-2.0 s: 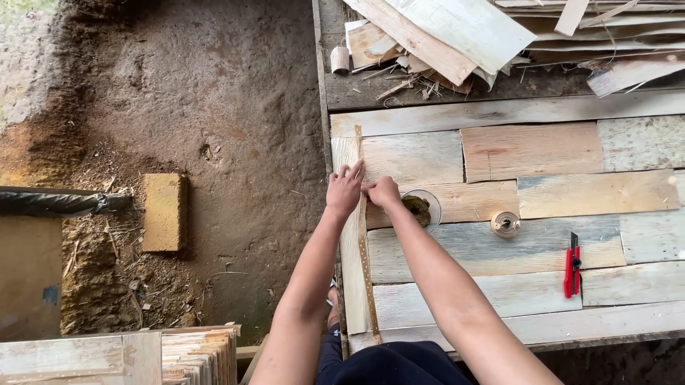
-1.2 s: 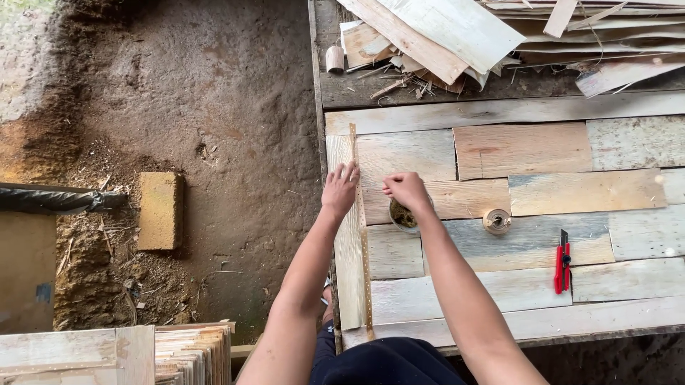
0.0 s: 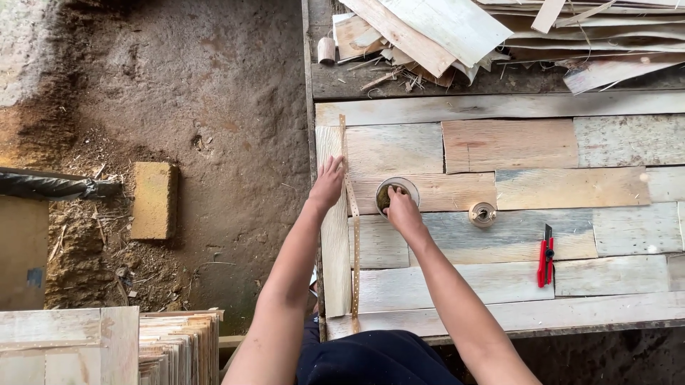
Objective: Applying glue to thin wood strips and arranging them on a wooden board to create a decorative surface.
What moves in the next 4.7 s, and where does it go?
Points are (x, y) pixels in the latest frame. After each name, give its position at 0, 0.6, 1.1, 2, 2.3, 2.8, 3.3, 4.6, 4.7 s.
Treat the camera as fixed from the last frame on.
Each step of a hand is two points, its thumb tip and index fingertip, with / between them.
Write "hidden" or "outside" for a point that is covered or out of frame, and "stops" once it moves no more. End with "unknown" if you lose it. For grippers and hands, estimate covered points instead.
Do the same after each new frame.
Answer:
left hand: (335, 185)/(343, 169) (358, 200)/(352, 202) (348, 220)/(346, 216) (350, 229)/(344, 223) (343, 222)/(336, 224) (333, 195)/(343, 181) (340, 188)/(348, 168) (343, 195)/(347, 181) (343, 195)/(348, 181)
right hand: (386, 212)/(390, 190) (390, 201)/(389, 195) (391, 200)/(389, 201) (348, 174)/(352, 172) (347, 179)/(351, 180) (346, 183)/(351, 188) (350, 190)/(348, 198) (349, 197)/(350, 202) (348, 197)/(348, 203)

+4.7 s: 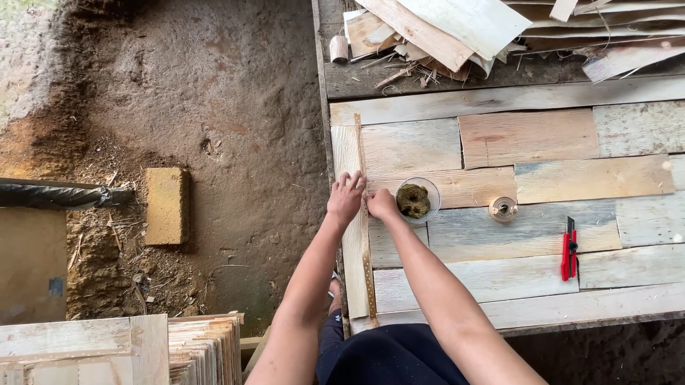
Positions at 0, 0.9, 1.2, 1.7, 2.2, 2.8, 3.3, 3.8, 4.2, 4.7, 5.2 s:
left hand: (360, 194)/(364, 179) (354, 195)/(364, 178) (355, 194)/(363, 178) (355, 209)/(357, 190) (378, 216)/(363, 205) (372, 223)/(355, 211) (375, 224)/(356, 209) (353, 203)/(352, 194) (356, 184)/(355, 185) (360, 183)/(358, 185) (357, 188)/(360, 181)
right hand: (365, 196)/(365, 202) (380, 201)/(379, 204) (411, 199)/(409, 193) (405, 205)/(403, 186) (406, 194)/(406, 199) (396, 190)/(396, 193) (362, 182)/(368, 186) (360, 187)/(367, 189) (361, 189)/(365, 192) (356, 192)/(361, 195) (358, 194)/(362, 199)

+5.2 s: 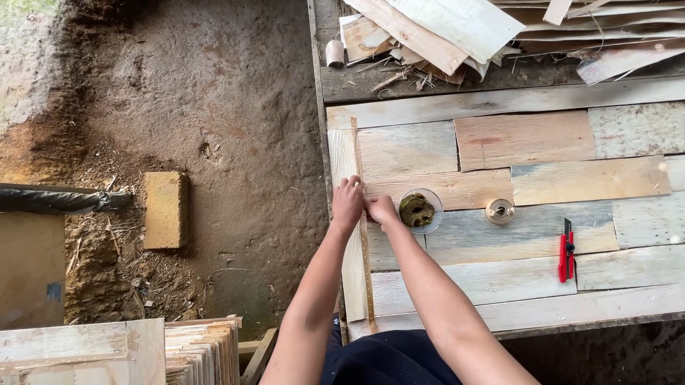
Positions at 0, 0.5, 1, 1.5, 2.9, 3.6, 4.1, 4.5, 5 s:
left hand: (359, 193)/(362, 186) (362, 205)/(362, 183) (354, 199)/(363, 182) (359, 199)/(364, 182) (348, 200)/(363, 181) (348, 199)/(363, 180) (347, 199)/(363, 181) (347, 199)/(363, 186) (347, 206)/(364, 188)
right hand: (360, 199)/(363, 204) (360, 212)/(360, 214) (363, 233)/(365, 233) (416, 208)/(414, 199) (378, 199)/(374, 197) (363, 195)/(367, 192) (363, 194)/(361, 192) (363, 200)/(364, 200) (361, 211)/(363, 209)

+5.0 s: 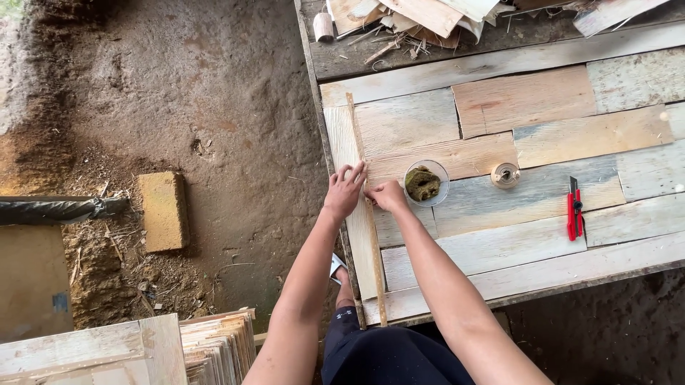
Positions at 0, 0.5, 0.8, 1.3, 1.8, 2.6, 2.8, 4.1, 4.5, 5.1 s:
left hand: (351, 190)/(367, 171) (356, 194)/(368, 175) (357, 196)/(368, 176) (358, 201)/(368, 181) (361, 204)/(369, 185) (361, 210)/(369, 193) (362, 213)/(370, 194) (366, 204)/(369, 178) (366, 199)/(369, 177) (363, 216)/(364, 192)
right hand: (366, 194)/(368, 192) (365, 199)/(369, 197) (367, 202)/(370, 200) (366, 207)/(369, 206) (368, 208)/(369, 208) (410, 187)/(409, 184) (419, 193)/(422, 170) (416, 182)/(416, 186) stops

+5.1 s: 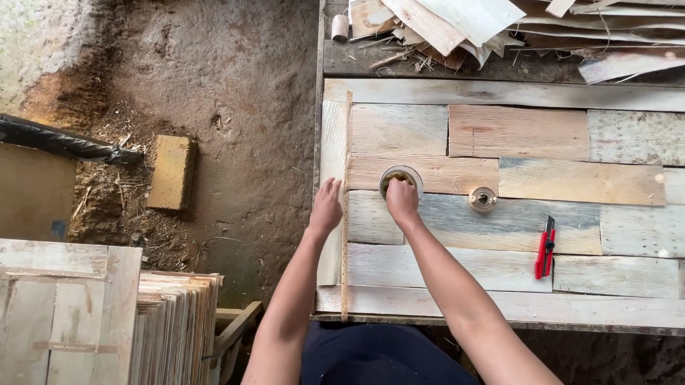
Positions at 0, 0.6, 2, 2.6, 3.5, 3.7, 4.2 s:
left hand: (334, 203)/(340, 180) (349, 240)/(340, 221) (348, 250)/(335, 229) (327, 206)/(341, 190) (330, 211)/(343, 196) stops
right hand: (393, 186)/(391, 187) (371, 212)/(370, 208) (346, 194)/(351, 192) (346, 198)/(348, 196) (342, 207)/(344, 208) (340, 211)/(344, 212) (339, 219)/(342, 217)

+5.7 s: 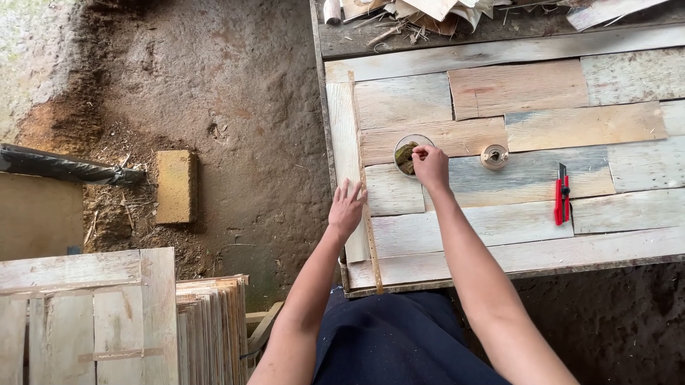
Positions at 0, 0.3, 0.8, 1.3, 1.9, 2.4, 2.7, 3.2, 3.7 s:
left hand: (356, 205)/(367, 193) (357, 208)/(367, 195) (357, 210)/(369, 195) (351, 216)/(365, 190) (350, 223)/(361, 199) (351, 219)/(361, 197) (352, 216)/(361, 196) stops
right hand: (413, 155)/(412, 152) (405, 164)/(409, 145) (407, 159)/(407, 159) (409, 161)/(408, 151) (371, 202)/(373, 200) (368, 203)/(371, 202) (367, 203)/(369, 202) (366, 197)/(369, 202) (366, 209)/(369, 208)

